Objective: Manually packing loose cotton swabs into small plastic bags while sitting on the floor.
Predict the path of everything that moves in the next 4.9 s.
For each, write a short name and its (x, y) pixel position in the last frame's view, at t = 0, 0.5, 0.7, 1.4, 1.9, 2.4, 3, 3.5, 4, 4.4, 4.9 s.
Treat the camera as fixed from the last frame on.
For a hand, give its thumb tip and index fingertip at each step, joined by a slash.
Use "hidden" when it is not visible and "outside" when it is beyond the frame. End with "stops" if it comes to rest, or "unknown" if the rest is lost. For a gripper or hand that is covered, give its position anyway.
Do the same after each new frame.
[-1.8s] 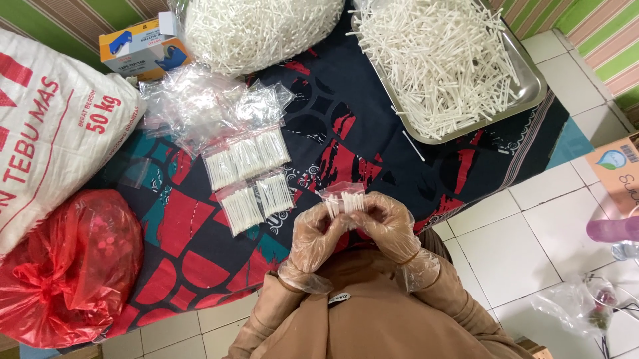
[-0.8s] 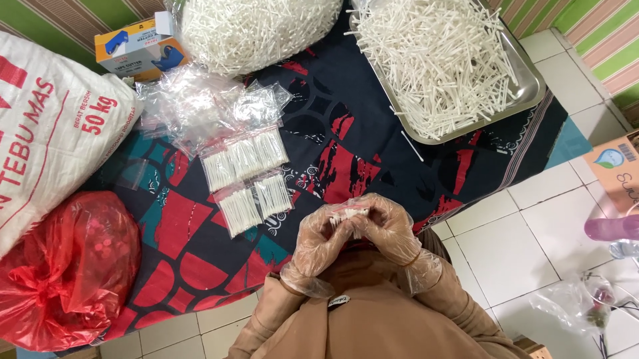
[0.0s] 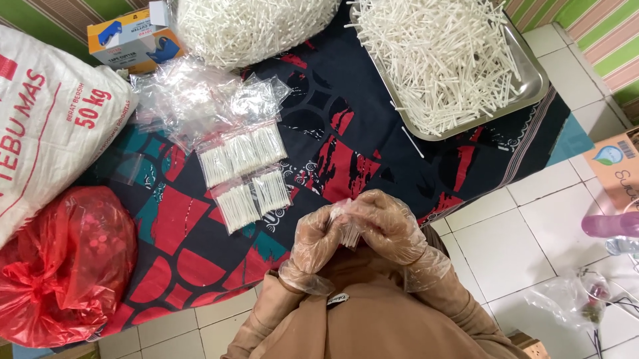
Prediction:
small zip bag of cotton swabs: (348, 223) (353, 230) (353, 233) (344, 226) (347, 232) (346, 240) (330, 253) (326, 240) (322, 242) (279, 253) (185, 276)
left hand: (347, 214)/(352, 212) (354, 224)/(353, 232) (351, 225)/(354, 226) (349, 220)/(353, 217) (349, 224)/(350, 218) (340, 225)/(348, 216) (345, 225)/(352, 231) (346, 220)/(347, 205) (348, 221)/(349, 210) (320, 229)/(325, 227) (261, 237)/(252, 234)
right hand: (350, 219)/(349, 211) (351, 218)/(348, 209) (352, 221)/(348, 222) (358, 218)/(358, 218) (364, 218)/(363, 214) (362, 218)/(366, 203) (352, 223)/(352, 221) (344, 214)/(340, 209) (352, 216)/(348, 207) (346, 220)/(343, 205) (280, 227)/(276, 211)

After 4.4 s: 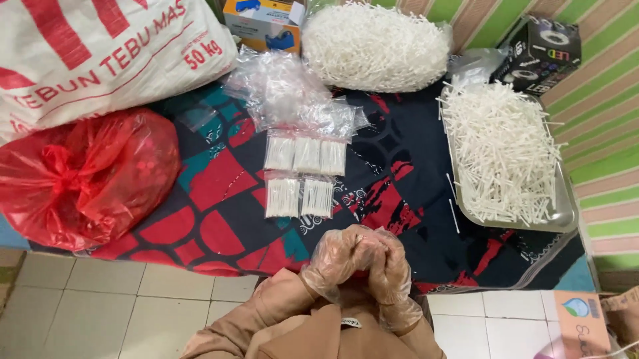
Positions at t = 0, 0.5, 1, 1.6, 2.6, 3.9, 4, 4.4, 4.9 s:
small zip bag of cotton swabs: (369, 245) (313, 227) (278, 150) (281, 150) (302, 132) stops
handful of loose cotton swabs: hidden hidden hidden hidden hidden (485, 174) (492, 172) (491, 170) (505, 154)
left hand: (373, 245)/(375, 246) (311, 228)/(303, 221) (263, 148)/(257, 151) (268, 150)/(255, 150) (468, 187)/(460, 169) (469, 189)/(481, 171) (478, 188)/(490, 170) (477, 183)/(488, 171) (494, 176)/(506, 137)
right hand: (376, 250)/(378, 236) (324, 228)/(328, 212) (284, 143)/(292, 121) (288, 143)/(293, 130) (504, 180)/(522, 175) (502, 163)/(513, 164) (506, 164)/(523, 160) (499, 164)/(507, 163) (524, 147)/(533, 142)

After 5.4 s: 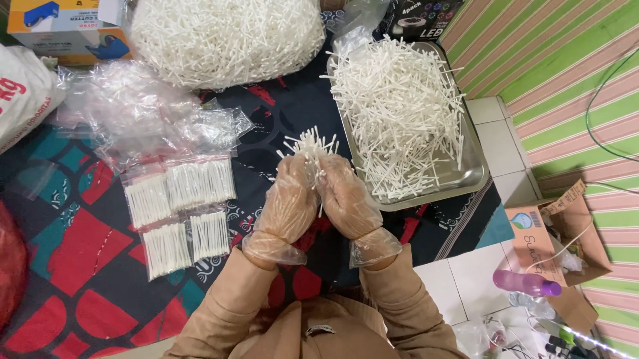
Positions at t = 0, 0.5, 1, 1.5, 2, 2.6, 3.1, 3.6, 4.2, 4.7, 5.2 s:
handful of loose cotton swabs: (313, 153) (310, 157) (306, 163) (300, 168) (312, 172) stops
single white cotton swab: hidden hidden hidden hidden hidden (337, 240) (303, 256) (310, 272) stops
single white cotton swab: hidden hidden hidden hidden hidden hidden hidden hidden (336, 220) (317, 258) (317, 258)
left hand: (319, 184)/(310, 161) (317, 189)/(308, 168) (310, 180)/(306, 176) (305, 182)/(301, 178) (305, 188)/(299, 183) (319, 221)/(318, 215) (291, 234)/(287, 234) (328, 201)/(338, 199) (336, 227)/(328, 234) (302, 203)/(293, 202) (325, 167)/(314, 165)
right hand: (320, 178)/(315, 161) (324, 181)/(321, 164) (320, 196)/(318, 175) (308, 208)/(313, 180) (307, 212)/(315, 193) (335, 222)/(340, 204) (299, 251)/(300, 244) (337, 205)/(341, 203) (337, 210)/(336, 201) (314, 220)/(312, 214) (324, 185)/(325, 181)

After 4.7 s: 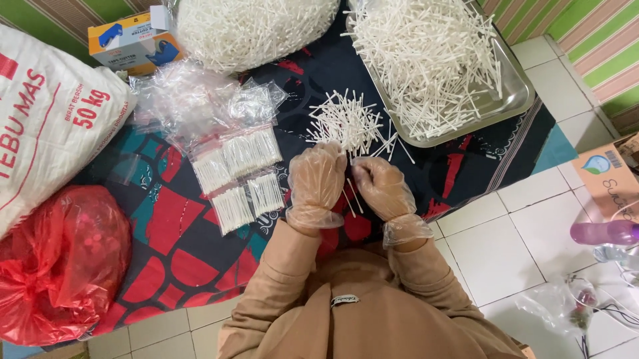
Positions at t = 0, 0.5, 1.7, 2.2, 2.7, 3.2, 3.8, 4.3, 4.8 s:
single white cotton swab: hidden hidden (370, 157) (354, 185) (358, 197) (358, 197) hidden hidden hidden
single white cotton swab: hidden hidden hidden hidden hidden hidden (363, 175) (356, 175) (351, 182)
left hand: (343, 159)/(335, 158) (361, 124)/(351, 125) (364, 170)/(361, 169) (343, 180)/(337, 177) (335, 155)/(330, 158) (320, 152)/(318, 153) (362, 184)/(359, 185) (357, 181)/(353, 175) (348, 180)/(347, 177)
right hand: (356, 171)/(354, 168) (361, 137)/(362, 135) (373, 159)/(376, 150) (355, 182)/(356, 177) (347, 160)/(348, 153) (359, 150)/(353, 141) (369, 156)/(375, 147) (377, 168)/(379, 160) (362, 191)/(355, 185)

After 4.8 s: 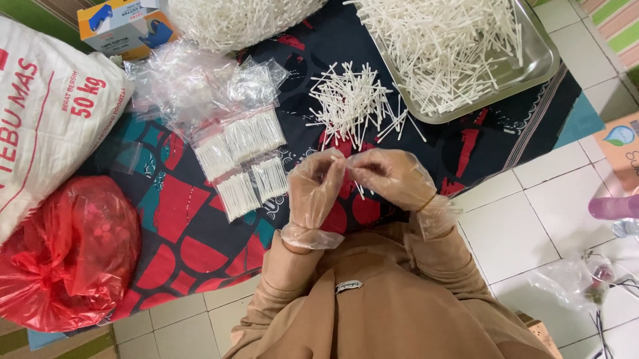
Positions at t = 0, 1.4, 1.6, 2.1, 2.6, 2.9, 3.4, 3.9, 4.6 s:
single white cotton swab: (348, 166) (350, 181) (350, 181) hidden hidden hidden hidden hidden hidden
single white cotton swab: hidden hidden (354, 131) (351, 168) (351, 185) (351, 185) hidden hidden hidden
single white cotton swab: hidden hidden hidden hidden hidden hidden (349, 162) (352, 171) (351, 177)
left hand: (344, 164)/(343, 161) (342, 133)/(339, 124) (343, 128)/(338, 125) (347, 160)/(347, 158) (345, 171)/(334, 158) (340, 161)/(334, 142) (356, 172)/(351, 177) (347, 166)/(338, 170) (343, 125)/(333, 131)
right hand: (360, 175)/(352, 169) (356, 134)/(364, 142) (362, 138)/(363, 140) (355, 181)/(348, 178) (349, 148)/(358, 140) (356, 143)/(360, 144) (352, 163)/(346, 158) (348, 142)/(347, 139) (348, 132)/(340, 129)

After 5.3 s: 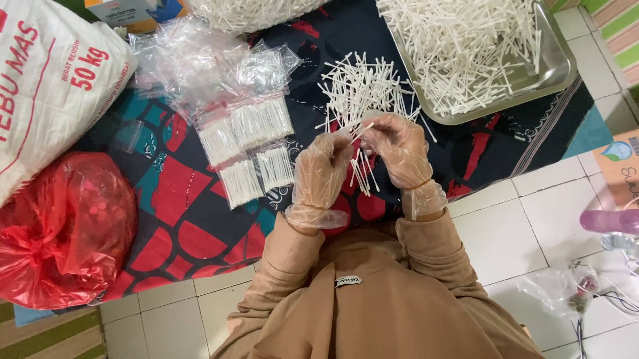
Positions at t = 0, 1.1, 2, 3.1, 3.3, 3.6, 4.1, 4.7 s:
single white cotton swab: (361, 133) (361, 171) hidden hidden hidden hidden hidden hidden
single white cotton swab: hidden hidden (359, 143) (361, 151) (364, 158) (358, 171) (358, 171) hidden
left hand: (351, 146)/(351, 141) (348, 140)/(337, 145) (359, 156)/(342, 166) (339, 152)/(340, 154) (358, 170)/(358, 171) (334, 156)/(332, 156) (337, 143)/(332, 147) (380, 164)/(361, 169)
right hand: (369, 131)/(369, 124) (367, 145)/(369, 150) (356, 149)/(353, 148) (369, 160)/(370, 147) (379, 142)/(376, 138) (361, 153)/(367, 142) (363, 152)/(367, 140) (374, 153)/(375, 148)

